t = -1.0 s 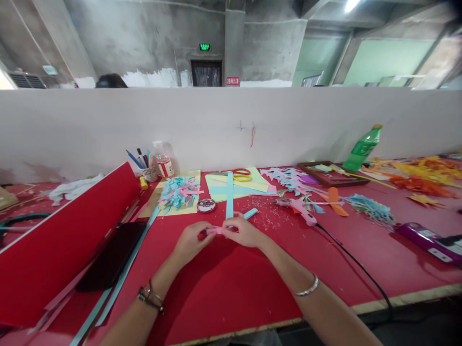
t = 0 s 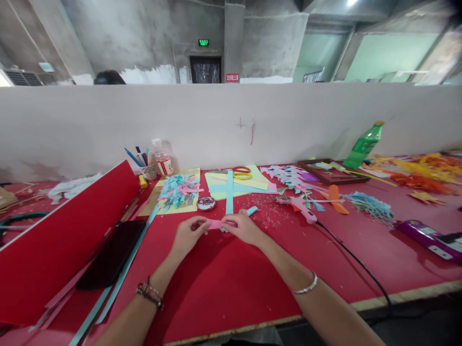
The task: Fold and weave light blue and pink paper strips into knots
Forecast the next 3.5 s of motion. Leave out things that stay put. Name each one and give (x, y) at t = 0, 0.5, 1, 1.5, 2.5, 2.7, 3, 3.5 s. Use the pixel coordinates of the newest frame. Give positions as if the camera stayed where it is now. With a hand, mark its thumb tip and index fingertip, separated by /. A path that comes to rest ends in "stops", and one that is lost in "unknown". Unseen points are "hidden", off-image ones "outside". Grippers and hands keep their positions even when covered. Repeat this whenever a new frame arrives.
pink paper strip: (217, 224) (218, 223) (217, 222) (217, 220) (218, 208) stops
left hand: (210, 223)/(210, 222) (211, 224)/(213, 224) (210, 223)/(212, 224) (204, 219)/(206, 222) (193, 213)/(195, 214) (194, 213)/(195, 214) (194, 214)/(196, 215) (199, 215)/(201, 217)
right hand: (221, 225)/(221, 228) (221, 225)/(222, 227) (221, 224)/(222, 227) (226, 224)/(225, 225) (239, 204)/(238, 209) (239, 205)/(242, 212) (240, 205)/(245, 211) (245, 200)/(247, 209)

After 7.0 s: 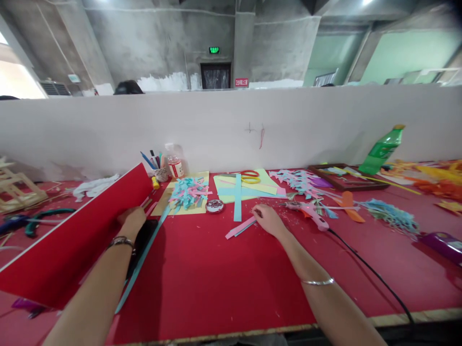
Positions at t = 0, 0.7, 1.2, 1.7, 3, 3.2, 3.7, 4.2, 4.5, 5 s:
pink paper strip: hidden hidden (149, 183) (222, 248) (218, 241) (227, 231) (234, 199) (239, 230) (235, 235) (246, 236)
pink paper strip: hidden hidden (152, 177) (209, 232) (135, 261) stops
right hand: (255, 213)/(253, 214) (255, 213)/(253, 215) (254, 212)/(251, 212) (233, 218)/(229, 228) (245, 208)/(238, 214) (250, 205)/(244, 212) (265, 200)/(268, 195) (245, 219)/(242, 226) (241, 224)/(237, 233) (250, 211)/(247, 219)

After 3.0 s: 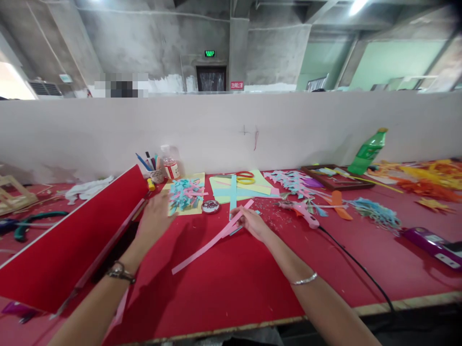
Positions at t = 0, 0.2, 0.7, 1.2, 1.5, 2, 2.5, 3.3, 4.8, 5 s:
pink paper strip: (214, 240) (223, 230) (230, 199) (234, 229) (231, 234) (241, 235) (235, 235) (230, 233) (224, 225) (223, 224)
left hand: (180, 213)/(175, 197) (225, 229)/(220, 207) (204, 214)/(215, 223) (214, 219)/(222, 218) (220, 232)/(228, 224) (232, 247)/(230, 246) (206, 227)/(219, 223) (225, 242)/(226, 219) (215, 221)/(219, 217) (219, 224)/(221, 222)
right hand: (240, 208)/(233, 214) (245, 205)/(239, 211) (259, 199)/(262, 195) (240, 219)/(237, 225) (236, 223)/(232, 232) (244, 210)/(242, 219) (252, 204)/(252, 215) (226, 228)/(226, 233) (227, 224)/(230, 226) (225, 225)/(228, 226)

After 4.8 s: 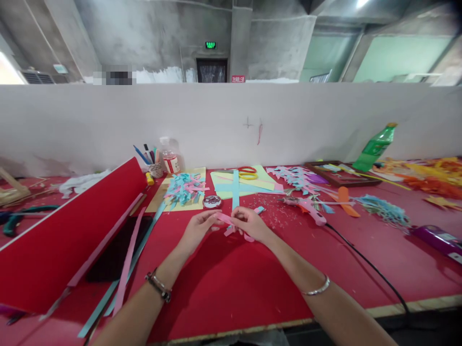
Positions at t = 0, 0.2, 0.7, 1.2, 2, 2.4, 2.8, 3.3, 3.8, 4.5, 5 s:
pink paper strip: (227, 220) (225, 220) (223, 217) (223, 218) (226, 221) (224, 218) (223, 216) (222, 218) (226, 217) (220, 213) (218, 211)
left hand: (218, 216)/(222, 212) (221, 220)/(224, 218) (221, 219)/(222, 212) (219, 216)/(219, 221) (218, 215)/(220, 218) (216, 213)/(217, 216) (214, 212)/(216, 216) (216, 214)/(218, 217) (214, 211)/(216, 214) (207, 208)/(209, 215) (201, 206)/(202, 213)
right hand: (230, 220)/(233, 221) (229, 220)/(231, 222) (228, 223)/(228, 223) (228, 222)/(227, 223) (226, 232)/(223, 222) (228, 223)/(227, 231) (229, 222)/(225, 229) (229, 221)/(226, 231) (229, 227)/(224, 221) (231, 220)/(228, 228) (234, 218)/(233, 224)

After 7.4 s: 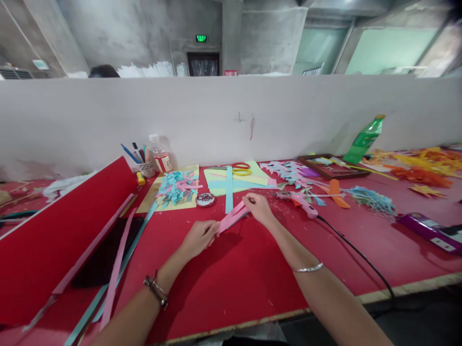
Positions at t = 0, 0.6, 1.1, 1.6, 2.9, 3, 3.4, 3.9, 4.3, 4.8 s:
pink paper strip: (231, 216) (235, 219) (220, 220) stops
pink paper strip: (116, 265) (116, 265) hidden hidden (223, 217) (226, 216) (232, 211) (217, 225) (213, 236) (214, 232)
left hand: (218, 222)/(216, 237) (173, 208)/(168, 209) unknown
right hand: (244, 199)/(249, 206) (249, 197)/(252, 206) (251, 196)/(250, 203) (249, 198)/(251, 206) (239, 207)/(237, 198) (237, 212)/(236, 206) (239, 206)/(239, 215) (235, 213)/(241, 217) (229, 220)/(231, 222) (222, 225)/(220, 226)

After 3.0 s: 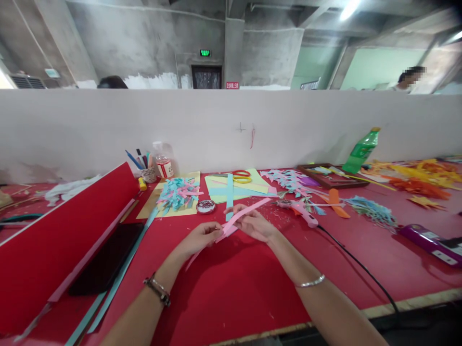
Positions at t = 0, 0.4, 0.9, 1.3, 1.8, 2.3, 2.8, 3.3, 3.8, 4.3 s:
pink paper strip: (228, 224) (235, 219) (219, 232) (215, 244) (216, 240) (219, 222) (220, 223) (220, 221) (219, 218) (222, 212)
left hand: (224, 231)/(221, 237) (225, 235)/(226, 241) (211, 220)/(228, 243) (220, 244)/(228, 244) (222, 238)/(225, 247) (213, 221)/(212, 223) (219, 223)/(218, 224) (216, 221)/(218, 222) (210, 217)/(211, 218) (201, 212)/(201, 213)
right hand: (239, 220)/(238, 214) (241, 214)/(241, 223) (237, 221)/(242, 225) (231, 228)/(232, 230) (223, 233)/(221, 234) (233, 220)/(234, 226) (226, 223)/(228, 231) (225, 224)/(227, 228) (230, 219)/(230, 224) (239, 211)/(240, 215)

